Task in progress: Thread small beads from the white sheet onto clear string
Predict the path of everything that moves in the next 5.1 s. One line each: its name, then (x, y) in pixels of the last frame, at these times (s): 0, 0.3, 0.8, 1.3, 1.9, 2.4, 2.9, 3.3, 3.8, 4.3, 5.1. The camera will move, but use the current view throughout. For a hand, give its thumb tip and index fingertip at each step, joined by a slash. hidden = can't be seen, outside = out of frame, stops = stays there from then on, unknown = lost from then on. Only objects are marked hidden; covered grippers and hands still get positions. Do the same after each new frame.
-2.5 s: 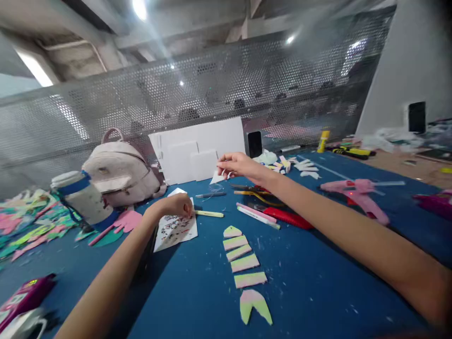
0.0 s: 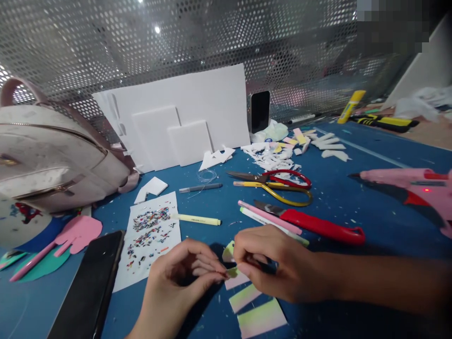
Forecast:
clear string: (231, 267) (232, 268) (232, 268) (232, 268) (232, 267) (231, 267) (231, 267) (229, 270) (226, 277) (233, 255) (243, 262)
left hand: (225, 271)/(219, 265) (224, 271)/(220, 264) (224, 271)/(219, 265) (224, 268)/(219, 264) (223, 268)/(220, 263) (223, 268)/(220, 264) (222, 267)/(220, 263) (222, 270)/(224, 267) (226, 274)/(220, 280) (227, 278)/(241, 290) outside
right hand: (243, 267)/(249, 274) (241, 269)/(247, 277) (241, 267)/(247, 275) (242, 270)/(246, 278) (241, 269)/(247, 277) (241, 267)/(247, 274) (241, 268)/(245, 278) (239, 270)/(247, 283) (233, 272)/(229, 281) (241, 230)/(241, 234) (244, 204)/(241, 203)

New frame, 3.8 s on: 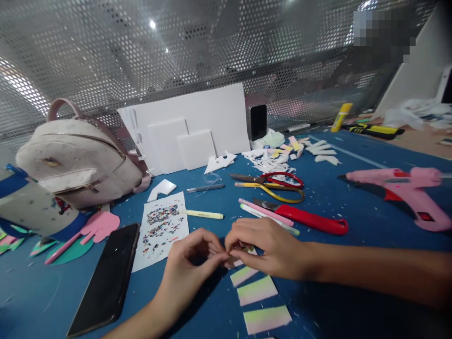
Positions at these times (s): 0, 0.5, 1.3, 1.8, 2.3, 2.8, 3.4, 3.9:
clear string: (228, 254) (234, 237) (242, 244) (233, 239) (229, 251) (229, 252) (225, 255) (227, 248)
left hand: (228, 252)/(223, 256) (229, 255)/(240, 264) (237, 298)/(260, 307) (221, 247)/(231, 253) (220, 246)/(229, 254) (222, 248)/(230, 257) (221, 247)/(230, 255) (227, 249)/(230, 242)
right hand: (233, 250)/(230, 257) (240, 217)/(239, 219) (244, 199)/(241, 199) (239, 216)/(225, 222) (230, 254)/(229, 249) (229, 255)/(228, 253) (229, 254)/(223, 256) (227, 244)/(226, 247)

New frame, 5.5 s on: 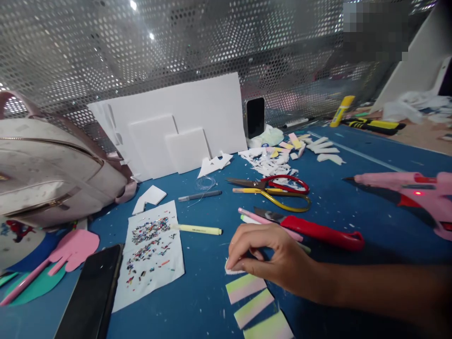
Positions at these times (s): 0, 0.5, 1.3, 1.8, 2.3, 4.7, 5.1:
clear string: (230, 269) (231, 269) (229, 281) (229, 298) (228, 299) (240, 268) (237, 272)
right hand: (231, 266)/(227, 271) (231, 266)/(229, 272) (233, 275)/(231, 281) (234, 292)/(231, 304) (233, 293)/(230, 301) (242, 225)/(240, 230) (239, 254)/(245, 253)

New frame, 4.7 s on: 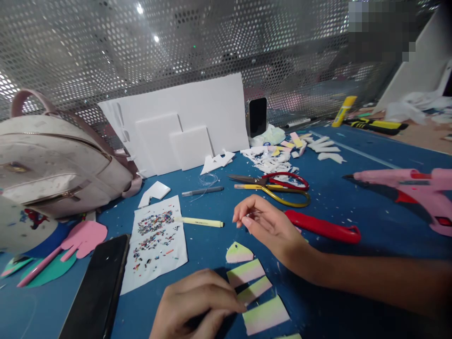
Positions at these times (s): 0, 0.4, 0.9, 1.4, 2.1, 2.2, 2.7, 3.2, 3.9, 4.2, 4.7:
clear string: (240, 254) (237, 259) (233, 269) (230, 283) (231, 289) (232, 283) (231, 277) stops
left hand: (227, 300)/(248, 310) (218, 269)/(231, 284) (221, 274)/(237, 267) (233, 277)/(218, 278) (234, 283)/(226, 275) (216, 270)/(217, 266) (150, 240)/(153, 246) (152, 238)/(153, 242) (144, 237)/(152, 240) (144, 237)/(153, 241) (145, 237)/(149, 241)
right hand: (242, 217)/(241, 221) (240, 242)/(245, 241) (231, 278)/(220, 259) (232, 294)/(226, 286) (230, 294)/(228, 293) (229, 285)/(230, 286) (226, 276)/(229, 279) stops

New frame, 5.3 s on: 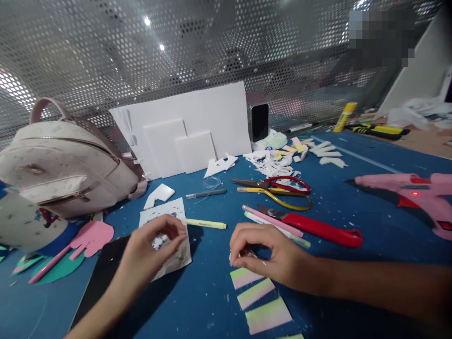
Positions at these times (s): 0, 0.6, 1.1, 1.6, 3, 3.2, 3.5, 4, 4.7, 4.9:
clear string: (233, 265) (228, 269) (226, 267) (227, 266) (240, 256) (241, 238) (244, 239) (238, 295) (235, 276) (235, 278)
small bead: (186, 235) (221, 272) (216, 267) (217, 268) hidden hidden hidden hidden hidden hidden
left hand: (184, 235)/(185, 237) (217, 268)/(219, 273) (213, 264)/(213, 269) (213, 266)/(214, 270) unknown
right hand: (231, 263)/(234, 267) (233, 264)/(233, 269) (240, 263)/(240, 270) (240, 262)/(239, 270) (242, 232)/(242, 235) (247, 216)/(244, 222) (249, 209)/(250, 219) (234, 299)/(230, 291) (234, 274)/(238, 281) (234, 276)/(238, 283)

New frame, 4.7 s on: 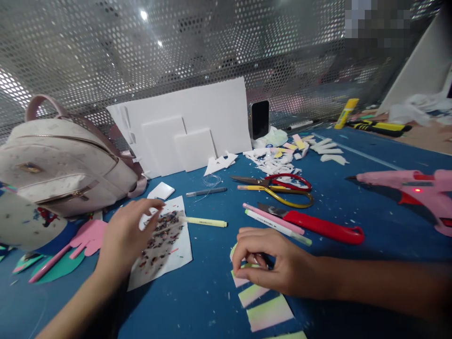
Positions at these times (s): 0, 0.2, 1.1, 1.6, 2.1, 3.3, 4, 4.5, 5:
left hand: (160, 216)/(165, 213) (151, 213)/(153, 213) (156, 215)/(155, 218) (157, 214)/(161, 214) (155, 216)/(161, 213) (158, 216)/(162, 217) (155, 214)/(161, 215) (160, 217)/(162, 218) (158, 208)/(157, 213)

